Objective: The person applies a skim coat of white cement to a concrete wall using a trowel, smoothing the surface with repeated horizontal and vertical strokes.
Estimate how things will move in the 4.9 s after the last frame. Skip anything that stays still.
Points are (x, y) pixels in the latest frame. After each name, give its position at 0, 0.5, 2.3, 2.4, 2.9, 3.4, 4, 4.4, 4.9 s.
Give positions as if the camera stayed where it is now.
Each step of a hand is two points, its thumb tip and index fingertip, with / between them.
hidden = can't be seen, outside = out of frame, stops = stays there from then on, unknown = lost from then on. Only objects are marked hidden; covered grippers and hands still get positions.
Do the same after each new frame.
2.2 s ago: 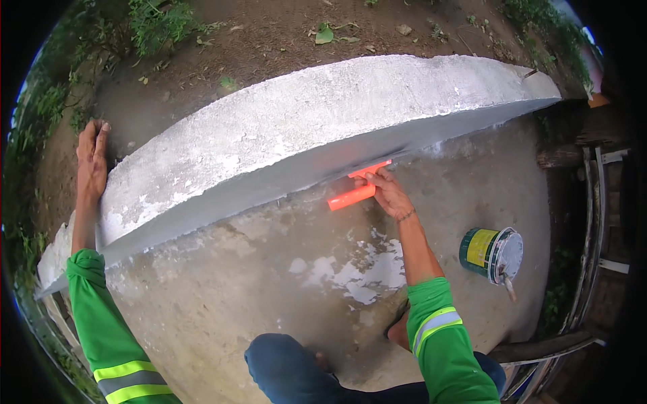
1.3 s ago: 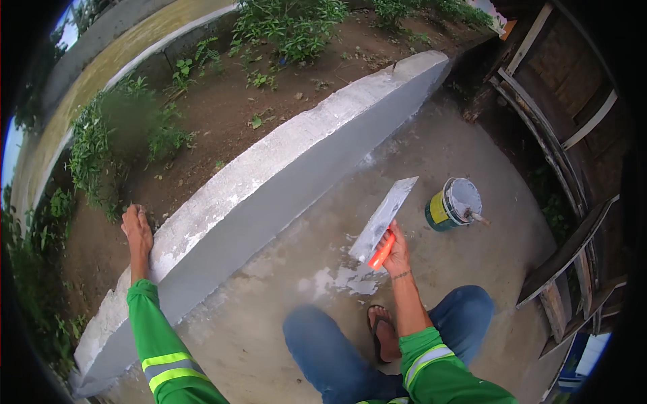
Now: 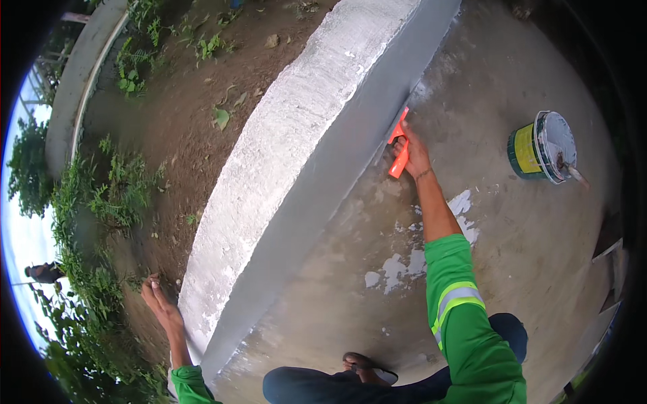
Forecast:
steel trowel with orange handle: (397, 127) (359, 139) (248, 275) (231, 313) (359, 210) (340, 203) (225, 358) (331, 246) (297, 255)
left hand: (152, 285)/(155, 279) (152, 282)/(158, 274) (158, 279)/(160, 262) (158, 278)/(161, 262) (158, 279)/(161, 265) (159, 281)/(163, 269) (150, 296)/(150, 275) (163, 316)/(158, 292) (161, 316)/(160, 295)
right hand: (404, 121)/(402, 132) (360, 148)/(364, 149) (258, 294)/(268, 284) (245, 321)/(252, 312) (366, 210)/(362, 216) (343, 206)/(345, 213) (239, 357)/(243, 350) (339, 245)/(336, 250) (298, 263)/(300, 261)

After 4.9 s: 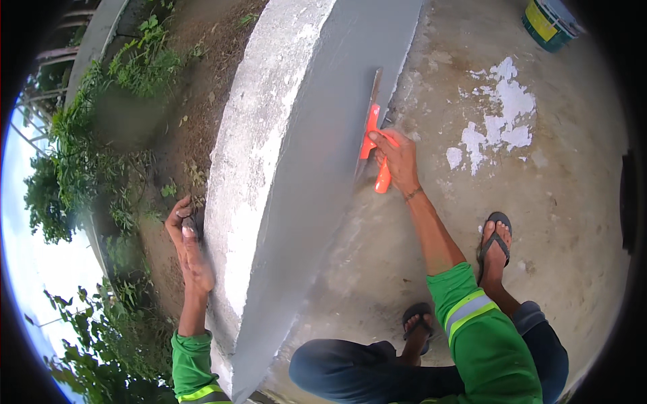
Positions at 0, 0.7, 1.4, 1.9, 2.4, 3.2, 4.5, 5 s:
steel trowel with orange handle: (369, 129) (387, 176) (403, 73) (283, 222) (377, 212) (326, 207) (349, 175) (275, 338)
left hand: (184, 228)/(187, 208) (182, 230)/(185, 209) (184, 238)/(184, 216) (182, 215)/(189, 192) (187, 258)/(182, 225) (192, 253)/(184, 222) (194, 306)/(185, 273) (193, 307)/(181, 273)
right hand: (372, 135)/(373, 140) (390, 180)/(389, 180) (408, 69)/(410, 80) (300, 244)/(309, 228) (382, 213)/(379, 216) (327, 220)/(337, 216) (352, 178)/(356, 184) (286, 346)/(294, 340)

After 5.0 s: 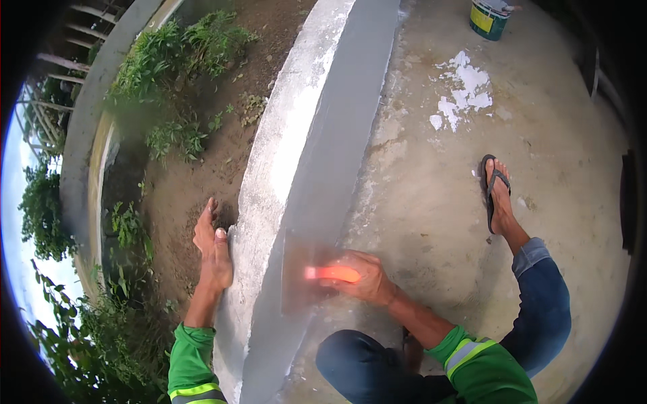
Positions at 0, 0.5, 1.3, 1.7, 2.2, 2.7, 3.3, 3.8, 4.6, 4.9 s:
steel trowel with orange handle: (311, 273) (399, 154) (437, 33) outside outside (340, 88) (347, 243) (365, 165) (342, 254) (377, 170)
left hand: (220, 230)/(210, 203) (230, 217)/(218, 197) (224, 224)/(213, 208) (230, 235)/(214, 223) (228, 231)/(211, 222) (219, 229)/(205, 210) (214, 219)/(202, 204) (213, 216)/(207, 199) (221, 237)/(211, 208) (218, 240)/(212, 208)
right hand: (324, 283)/(333, 270) (406, 158)/(405, 155) (441, 42)/(440, 38) outside outside (361, 102)/(354, 90) (351, 250)/(353, 233) (368, 164)/(368, 170) (342, 262)/(346, 256) (383, 163)/(381, 171)

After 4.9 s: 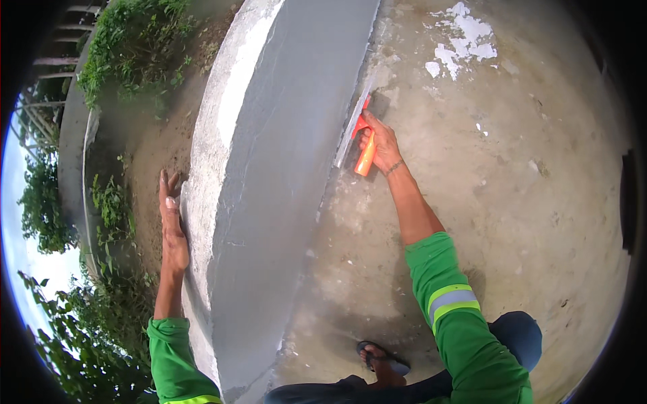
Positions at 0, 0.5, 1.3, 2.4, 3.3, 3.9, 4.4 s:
steel trowel with orange handle: (359, 118) (350, 96) (264, 273) (238, 302) (322, 201) (240, 354) (322, 230)
right hand: (366, 111)/(364, 120) (353, 90)/(360, 100) (279, 286)/(285, 269) (253, 309)/(260, 299) (325, 199)/(327, 206) (255, 358)/(255, 350) (326, 231)/(326, 235)

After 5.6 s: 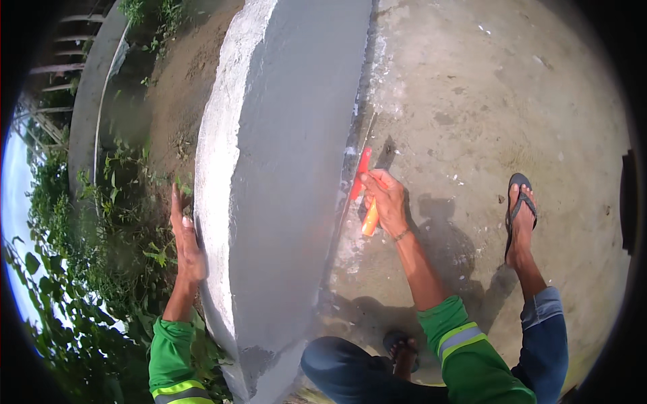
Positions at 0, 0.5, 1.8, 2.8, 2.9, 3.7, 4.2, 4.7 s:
steel trowel with orange handle: (361, 173) (342, 150) (363, 96) (349, 159) (361, 146) (273, 233) (363, 148) (365, 81)
right hand: (364, 176)/(362, 179) (344, 149)/(347, 157) (366, 90)/(368, 99) (342, 193)/(348, 190) (359, 162)/(362, 166) (287, 252)/(297, 242) (368, 149)/(369, 153) (368, 74)/(367, 81)

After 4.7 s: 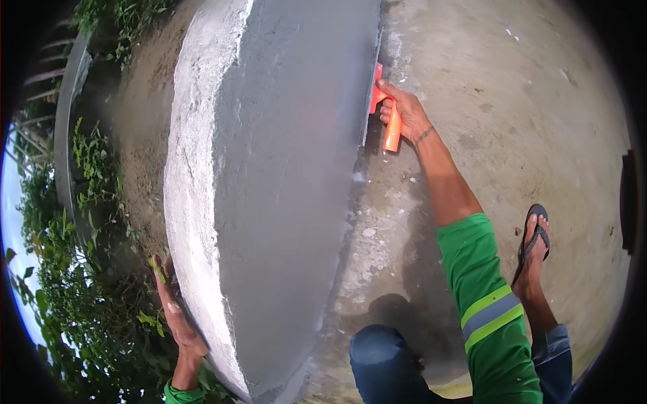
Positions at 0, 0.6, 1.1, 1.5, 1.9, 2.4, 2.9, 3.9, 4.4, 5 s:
steel trowel with orange handle: (375, 89) (243, 340) (373, 115) (354, 138) (262, 370) (394, 108) (372, 69) (358, 94) (260, 120) outside
left hand: (168, 304)/(157, 259) (162, 290)/(158, 248) (167, 302)/(156, 258) (167, 301)/(155, 254) (166, 293)/(155, 249) (166, 298)/(154, 256) (171, 304)/(159, 261) (169, 295)/(155, 252) (170, 301)/(158, 257) (165, 301)/(158, 253)
right hand: (379, 81)/(377, 89) (275, 336)/(279, 325) (379, 111)/(383, 122) (358, 136)/(362, 148) (286, 367)/(290, 357) (401, 97)/(400, 107) (376, 61)/(376, 69) (361, 127)/(368, 112) (292, 143)/(309, 119) outside

